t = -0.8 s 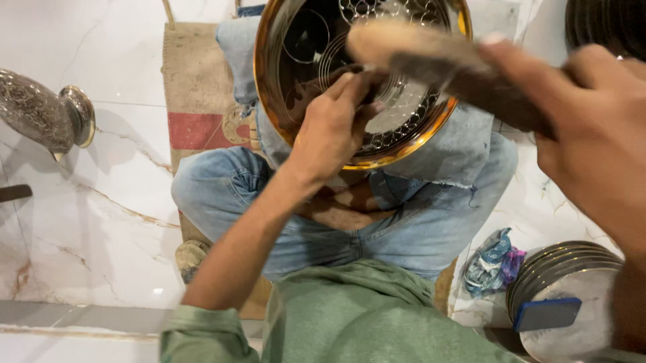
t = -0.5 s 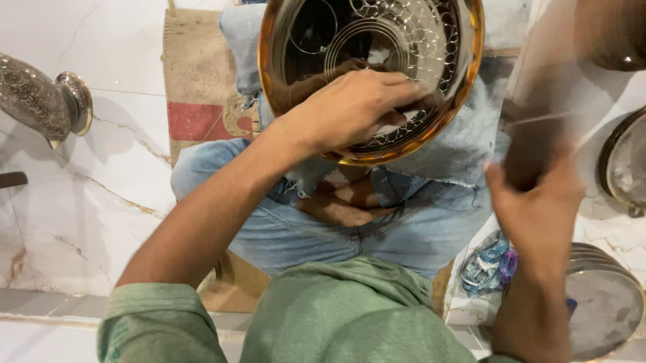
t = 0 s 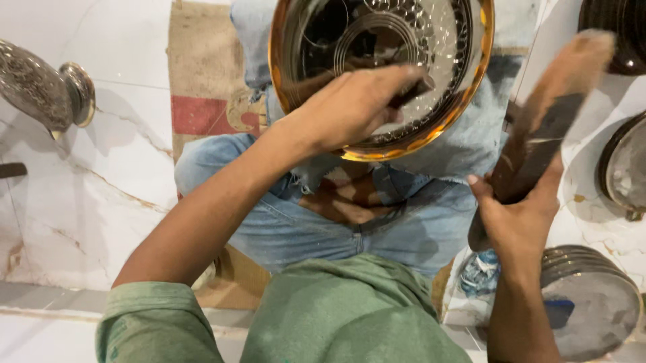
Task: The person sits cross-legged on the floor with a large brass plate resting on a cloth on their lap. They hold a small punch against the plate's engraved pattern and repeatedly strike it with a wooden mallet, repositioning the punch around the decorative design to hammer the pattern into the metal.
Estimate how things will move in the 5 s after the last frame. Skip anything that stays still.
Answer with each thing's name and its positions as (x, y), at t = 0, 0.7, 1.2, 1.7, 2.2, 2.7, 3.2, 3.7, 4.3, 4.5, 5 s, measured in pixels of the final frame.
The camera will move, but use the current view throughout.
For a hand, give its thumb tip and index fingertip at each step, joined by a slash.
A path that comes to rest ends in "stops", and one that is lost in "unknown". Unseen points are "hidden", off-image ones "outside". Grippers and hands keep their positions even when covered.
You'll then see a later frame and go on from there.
wooden mallet stick: (535, 141) (535, 111) (350, 58) (497, 41) (460, 65) (556, 152) (471, 206) (490, 188) (494, 138) (500, 85) (404, 75)
small metal punch: (406, 96) (401, 97) (332, 104) (339, 99) (365, 88) (419, 116) (420, 154) (416, 97) (408, 98) (390, 85) (336, 106)
left hand: (403, 115)/(429, 70) (384, 112)/(415, 80) (354, 109)/(336, 102) (360, 103)/(339, 85) (379, 102)/(373, 69) (397, 129)/(433, 106) (402, 154)/(436, 151) (395, 115)/(433, 83) (393, 111)/(430, 82) (383, 109)/(399, 70) (353, 105)/(338, 90)
right hand: (475, 179)/(553, 136) (488, 160)/(529, 104) (456, 104)/(388, 4) (461, 65)/outside (516, 101)/(478, 27) (495, 171)/(580, 140) (449, 216)/(495, 206) (443, 213)/(507, 186) (477, 172)/(535, 124) (502, 136)/(557, 63) (449, 89)/(402, 4)

